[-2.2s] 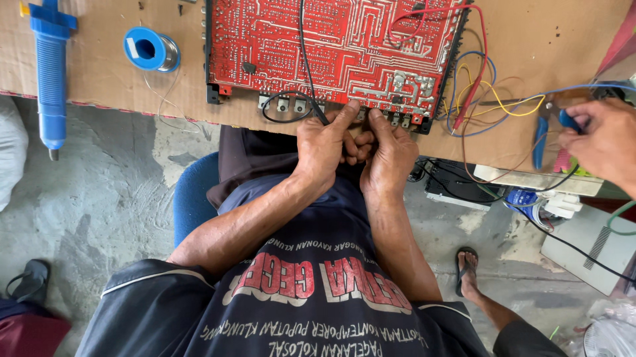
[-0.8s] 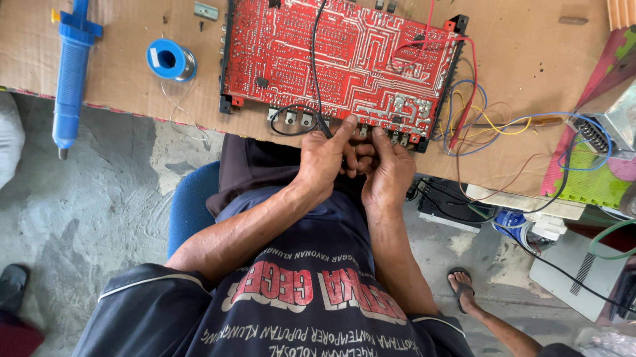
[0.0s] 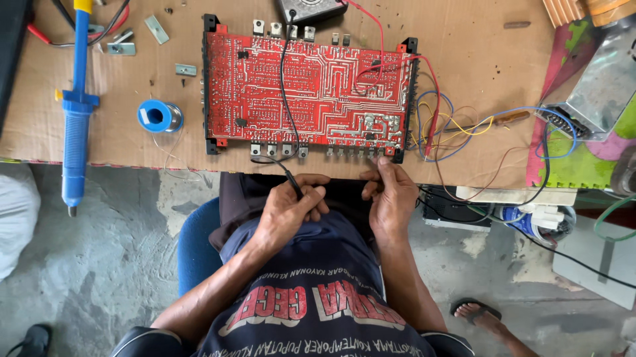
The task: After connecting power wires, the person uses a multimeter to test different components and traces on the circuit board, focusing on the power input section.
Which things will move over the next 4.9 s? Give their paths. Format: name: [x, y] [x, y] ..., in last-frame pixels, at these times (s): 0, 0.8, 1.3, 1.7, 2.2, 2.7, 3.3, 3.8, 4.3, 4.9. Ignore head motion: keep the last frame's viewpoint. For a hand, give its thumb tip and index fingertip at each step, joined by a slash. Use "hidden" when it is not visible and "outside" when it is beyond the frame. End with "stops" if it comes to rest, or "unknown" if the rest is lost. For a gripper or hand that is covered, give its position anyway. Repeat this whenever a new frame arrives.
black multimeter probe: [295, 185] [304, 223] [290, 186] [58, 80] [169, 75] stops
red multimeter probe: [431, 134] [459, 136] [276, 188] [57, 90] [114, 79] [150, 72] stops
left hand: [323, 191]/[328, 182] [301, 231]/[312, 220] [302, 187]/[312, 183] [76, 79]/[106, 75] [178, 73]/[109, 39] [264, 126]/[233, 96] [257, 112]/[224, 83] [255, 116]/[223, 90] stops
right hand: [382, 159]/[376, 160] [459, 141]/[451, 138] [294, 218]/[297, 202] [391, 151]/[415, 130] [374, 161]/[401, 131] [371, 163]/[401, 130] [373, 163]/[402, 134] [376, 166]/[402, 140] [376, 172]/[401, 146] [374, 170]/[399, 144]

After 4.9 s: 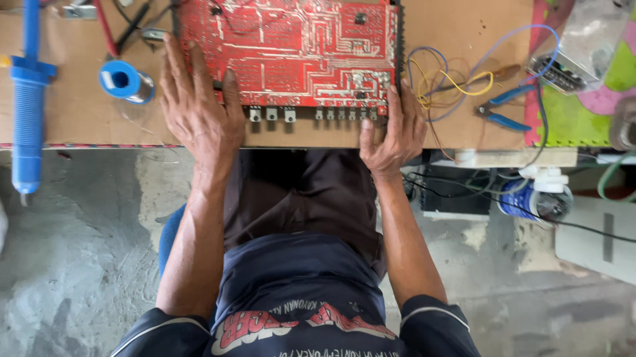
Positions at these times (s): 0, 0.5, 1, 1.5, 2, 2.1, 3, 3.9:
black multimeter probe: [133, 25] [133, 25] [133, 25] [133, 25] [133, 25] [133, 25] hidden [84, 25]
red multimeter probe: [106, 30] [106, 30] [106, 30] [106, 30] [106, 30] [106, 30] hidden [51, 2]
blue solder spool: [125, 81] [125, 81] [125, 81] [125, 81] [125, 81] [125, 81] [125, 81] [175, 131]
left hand: [230, 70]/[193, 42] [238, 75]/[205, 49] [241, 76]/[204, 47] [241, 83]/[206, 63] [206, 33]/outside [198, 24]/[213, 4] unknown
right hand: [368, 121]/[392, 90] [377, 125]/[396, 93] [376, 123]/[394, 93] [371, 126]/[393, 93] [378, 121]/[393, 93] [378, 122]/[393, 94] [381, 122]/[395, 93] [239, 135]/[233, 96]

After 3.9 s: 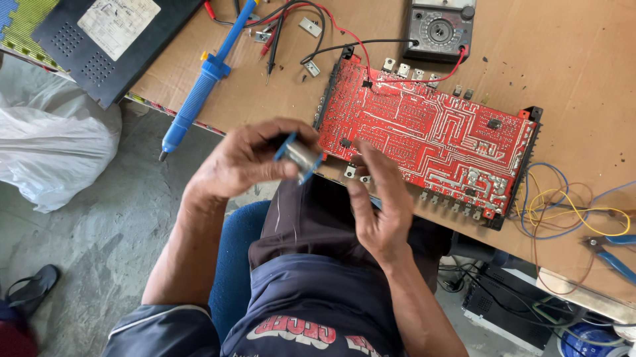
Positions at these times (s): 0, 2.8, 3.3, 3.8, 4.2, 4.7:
blue solder spool: [299, 158] [262, 111] stops
orange soldering iron: hidden hidden [448, 231] [433, 215] [467, 232] [453, 256]
left hand: [299, 169]/[311, 132] [354, 175]/[349, 171] [383, 201]/[378, 199] [391, 207]/[389, 205] [390, 191]/[384, 188] [389, 176]/[386, 179]

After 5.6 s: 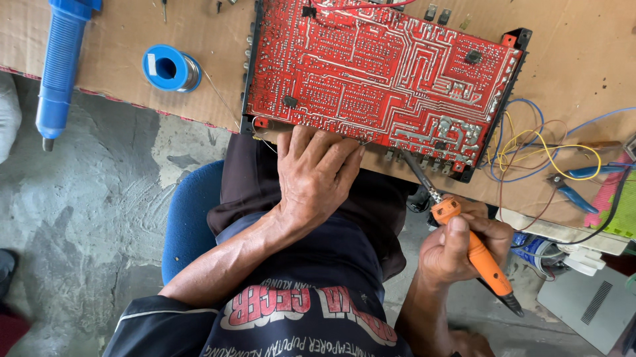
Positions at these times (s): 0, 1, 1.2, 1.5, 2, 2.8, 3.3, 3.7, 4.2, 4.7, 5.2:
orange soldering iron: [453, 220] [452, 218] [447, 217] [446, 217] [443, 216] [452, 221] [438, 216] [434, 212] [434, 209] [437, 212] [415, 188]
left hand: [360, 146]/[358, 148] [369, 145]/[367, 147] [369, 146]/[366, 148] [368, 147]/[366, 149] [369, 148]/[367, 150] [365, 146]/[361, 146] [358, 146]/[353, 149] [360, 148]/[354, 150] [359, 146]/[355, 151] [359, 148]/[354, 151] [375, 192]/[375, 188]
right hand: [460, 216]/[469, 223] [457, 215]/[465, 220] [453, 215]/[462, 220] [452, 214]/[460, 217] [449, 214]/[458, 218] [458, 221]/[465, 226] [440, 214]/[450, 217] [435, 210]/[444, 212] [437, 207]/[444, 209] [439, 210]/[447, 212] [393, 191]/[407, 184]

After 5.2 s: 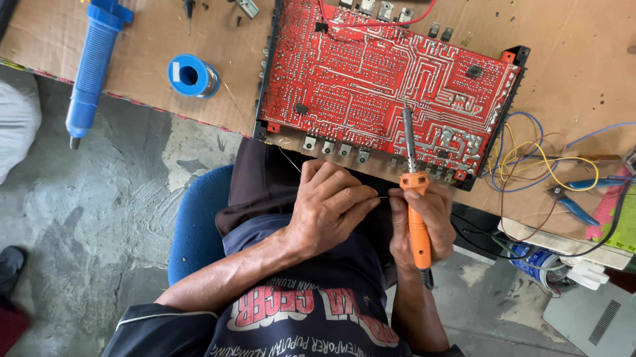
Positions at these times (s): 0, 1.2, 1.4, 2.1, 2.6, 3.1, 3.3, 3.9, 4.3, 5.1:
orange soldering iron: [415, 195] [411, 200] [407, 198] [400, 199] [396, 201] [396, 202] [392, 202] [402, 204] [402, 181] [402, 186]
left hand: [377, 197]/[377, 193] [330, 138]/[326, 143] [331, 137]/[327, 143] [332, 136]/[326, 142] [331, 135]/[325, 142] [331, 135]/[326, 142] [332, 135]/[327, 141] [331, 138]/[324, 142] [350, 169]/[346, 167] [279, 135]/[270, 143]
right hand: [394, 197]/[408, 191] [406, 204]/[418, 192] [403, 202]/[412, 189] [394, 207]/[405, 194] [388, 210]/[400, 197] [389, 209]/[399, 196] [384, 209]/[397, 197] [395, 212]/[406, 200] [378, 189]/[393, 174] [399, 197]/[412, 181]

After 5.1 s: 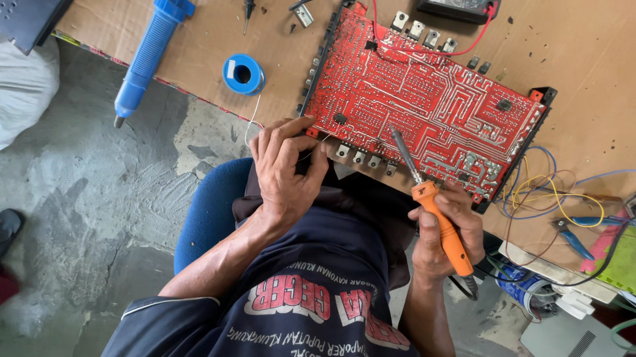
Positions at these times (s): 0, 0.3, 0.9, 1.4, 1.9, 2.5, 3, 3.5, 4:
orange soldering iron: [431, 202] [416, 197] [404, 191] [407, 191] [400, 191] [398, 190] [396, 189] [396, 189] [404, 195]
right hand: [428, 213]/[441, 199] [412, 205]/[422, 192] [400, 198]/[411, 186] [402, 200]/[415, 189] [394, 199]/[406, 187] [393, 198]/[403, 185] [390, 197]/[400, 185] [388, 196]/[399, 185] [398, 201]/[408, 189]

